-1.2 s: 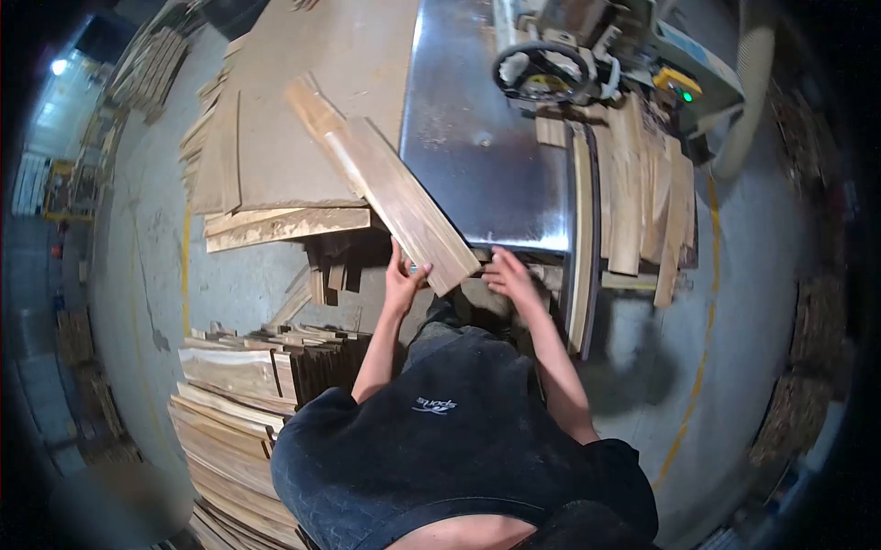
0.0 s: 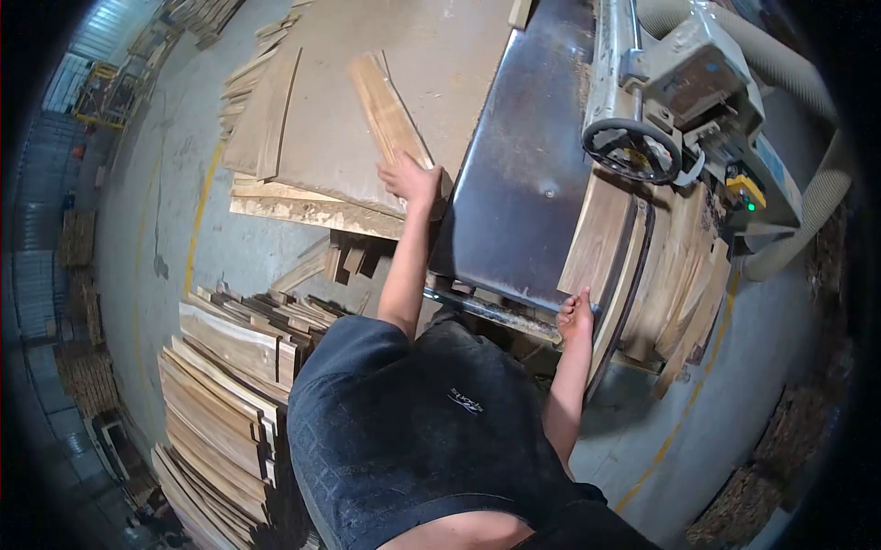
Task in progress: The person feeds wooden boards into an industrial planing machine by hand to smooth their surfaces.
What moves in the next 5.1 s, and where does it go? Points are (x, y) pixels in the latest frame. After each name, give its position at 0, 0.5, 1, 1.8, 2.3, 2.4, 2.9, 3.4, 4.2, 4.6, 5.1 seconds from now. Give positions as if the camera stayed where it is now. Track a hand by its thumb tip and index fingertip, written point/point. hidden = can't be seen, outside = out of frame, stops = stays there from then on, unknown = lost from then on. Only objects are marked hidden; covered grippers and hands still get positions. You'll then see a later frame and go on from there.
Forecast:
wide pale brown board: (596, 234) (607, 213) (618, 207) hidden hidden hidden hidden hidden hidden hidden hidden
wide orange-tan board: (392, 126) (416, 204) (525, 292) (606, 264) (608, 225) (610, 220) (612, 199) hidden hidden hidden hidden
narrow pale wooden board: (520, 12) (520, 12) (520, 12) (520, 12) (520, 12) (520, 12) (481, 71) (509, 222) (531, 257) (532, 256) (525, 253)
long cream wooden strip: (624, 286) (624, 286) (624, 286) (624, 286) (621, 288) (620, 289) (626, 285) (592, 303) (527, 252) (528, 249) (535, 248)
left hand: (438, 167)/(393, 148) (428, 238)/(419, 217) (498, 350)/(494, 306) (577, 282)/(577, 242) (593, 232)/(588, 197) (599, 220)/(598, 184) (462, 125)/(444, 103) (484, 302)/(477, 266) (505, 326)/(503, 292) (505, 323)/(505, 288) (489, 309)/(493, 285)
right hand: (589, 286)/(576, 298) (603, 245)/(586, 244) (513, 366)/(526, 344) (569, 324)/(559, 326) (591, 353)/(611, 349) (589, 354)/(608, 350) (606, 354)/(616, 346) (589, 360)/(593, 351) (512, 308)/(514, 296) (512, 301)/(515, 290) (529, 297)/(529, 292)

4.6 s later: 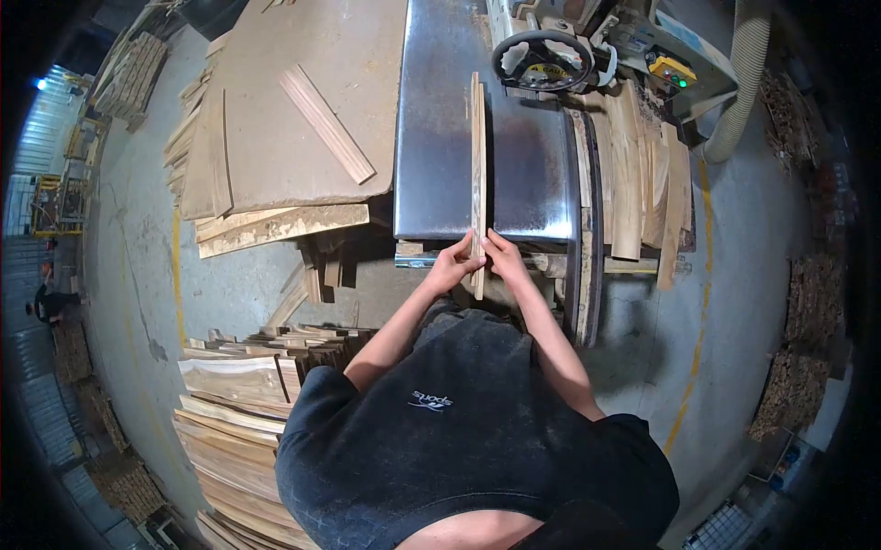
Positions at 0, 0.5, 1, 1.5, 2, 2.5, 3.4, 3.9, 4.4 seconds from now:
narrow pale wooden board: (475, 172) (468, 173) (538, 180) (561, 126) (558, 119) (558, 119) hidden hidden hidden
long cream wooden strip: (482, 190) (489, 188) (578, 248) (568, 223) (605, 212) (579, 209) (576, 214) stops
pinkish streaked board with white edge: hidden hidden hidden hidden (449, 68) (461, 121) (487, 193) stops
left hand: (483, 261)/(472, 230) (463, 254)/(459, 232) (534, 234)/(534, 215) (559, 153)/(556, 137) (516, 116)/(498, 99) (462, 202)/(455, 182) (491, 283)/(469, 247) (495, 276)/(497, 250) (464, 142)/(457, 122)
right hand: (483, 239)/(483, 231) (499, 232)/(498, 230) (607, 306)/(607, 304) (564, 287)/(583, 276) (593, 289)/(600, 278) (582, 273)/(592, 268) stops

